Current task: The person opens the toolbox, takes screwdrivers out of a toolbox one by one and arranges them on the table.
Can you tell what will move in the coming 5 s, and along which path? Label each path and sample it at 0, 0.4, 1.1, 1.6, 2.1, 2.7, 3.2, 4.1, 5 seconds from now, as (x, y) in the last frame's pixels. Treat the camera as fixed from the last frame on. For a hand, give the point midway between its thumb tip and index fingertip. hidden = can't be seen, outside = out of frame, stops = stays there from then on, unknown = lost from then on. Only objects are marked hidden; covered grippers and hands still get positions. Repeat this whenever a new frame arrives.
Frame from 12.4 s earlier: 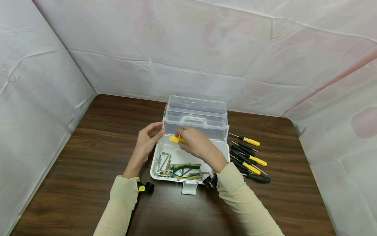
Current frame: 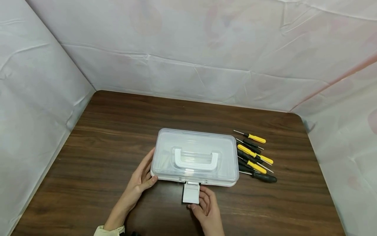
right hand: (194, 197) (195, 191) (195, 187) (194, 192) (204, 191) (202, 184) (205, 186) (197, 186) (204, 190)

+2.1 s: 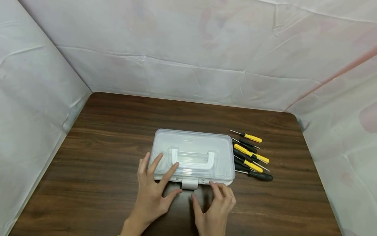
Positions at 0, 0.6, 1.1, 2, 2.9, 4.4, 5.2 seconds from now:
white toolbox with clear lid: (193, 158) (193, 158) (193, 157) (193, 158) (193, 157) (193, 156) (188, 151)
right hand: (201, 190) (199, 184) (202, 186) (195, 186) (201, 189) (197, 178) (192, 173)

